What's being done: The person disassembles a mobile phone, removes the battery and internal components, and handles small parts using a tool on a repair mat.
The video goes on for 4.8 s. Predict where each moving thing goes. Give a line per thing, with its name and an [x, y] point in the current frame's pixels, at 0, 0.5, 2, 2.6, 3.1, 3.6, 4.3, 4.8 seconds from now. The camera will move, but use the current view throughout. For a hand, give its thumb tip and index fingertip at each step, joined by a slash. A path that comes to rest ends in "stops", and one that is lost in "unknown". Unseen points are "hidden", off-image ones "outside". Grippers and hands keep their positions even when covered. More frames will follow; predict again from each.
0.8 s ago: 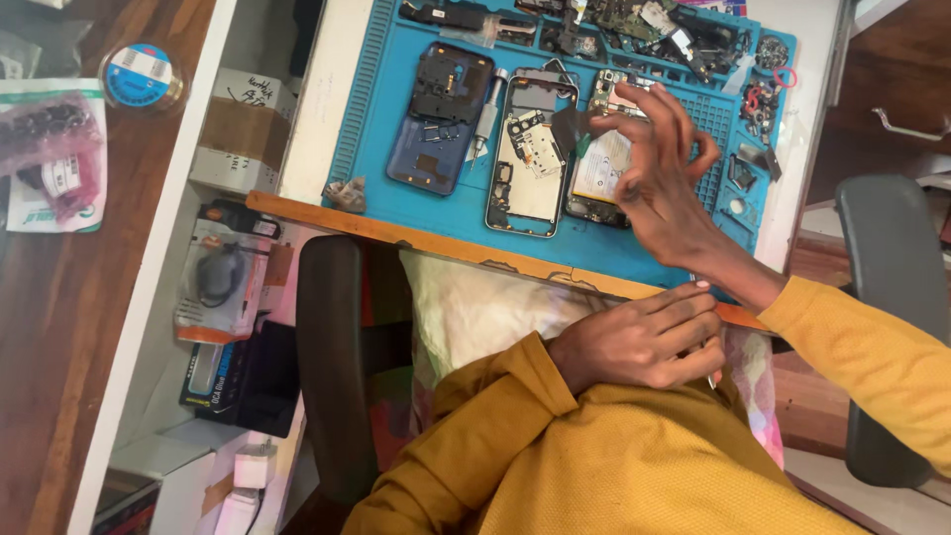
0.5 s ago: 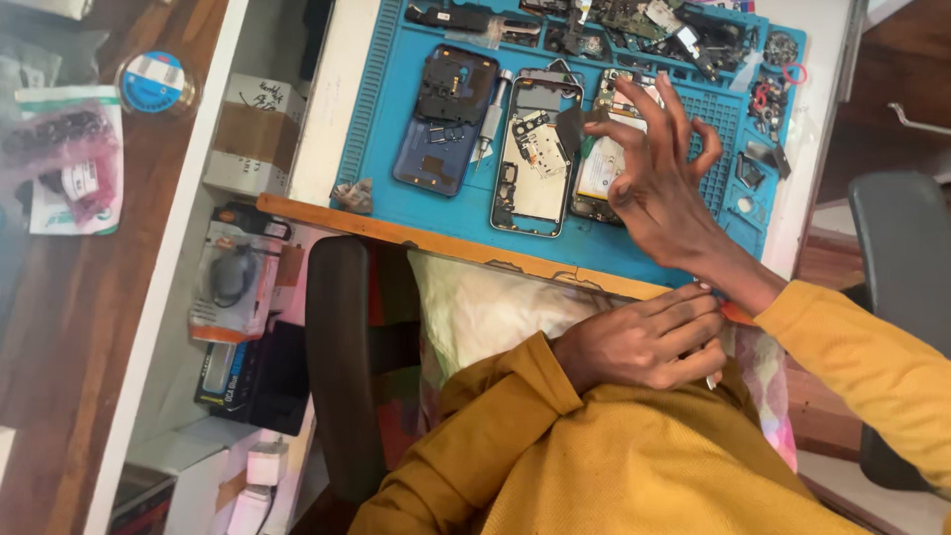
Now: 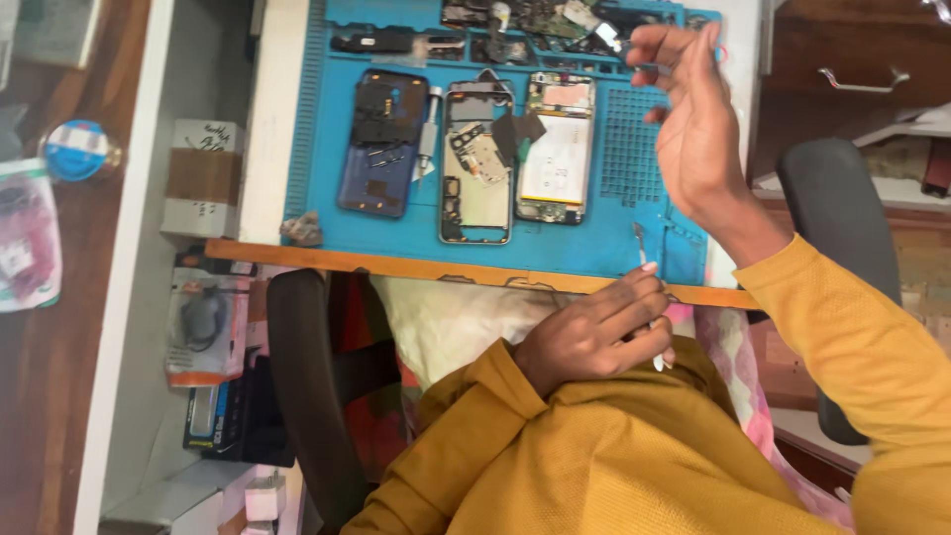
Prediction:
thin metal pry tool: [648, 294] [643, 300] [648, 320] [629, 236] [647, 172] [684, 122] [744, 91] [730, 158]
left hand: [674, 347]/[651, 330] [670, 345]/[647, 323] [669, 344]/[643, 326] [658, 322]/[686, 303] [618, 272]/[655, 242] [592, 246]/[605, 219] [545, 208]/[564, 217] [561, 215]/[574, 217]
right hand: [711, 45]/[641, 51] [562, 197]/[522, 180] [529, 219]/[491, 196] [672, 116]/[620, 164] [648, 177]/[618, 185] [714, 106]/[701, 105] [800, 72]/[777, 69] [771, 58]/[720, 69]

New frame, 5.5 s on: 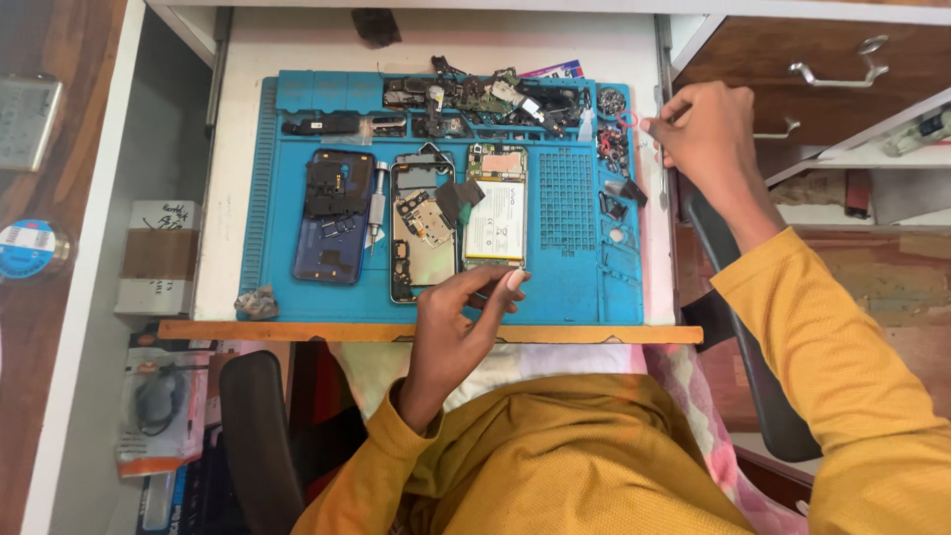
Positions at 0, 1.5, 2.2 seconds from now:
opened phone body with white battery: [496, 213] [496, 213] [519, 241]
left hand: [517, 281]/[522, 271] [341, 260]/[349, 248] [399, 274]/[418, 267]
right hand: [642, 120]/[658, 122] [501, 288]/[476, 146] [524, 288]/[536, 156]

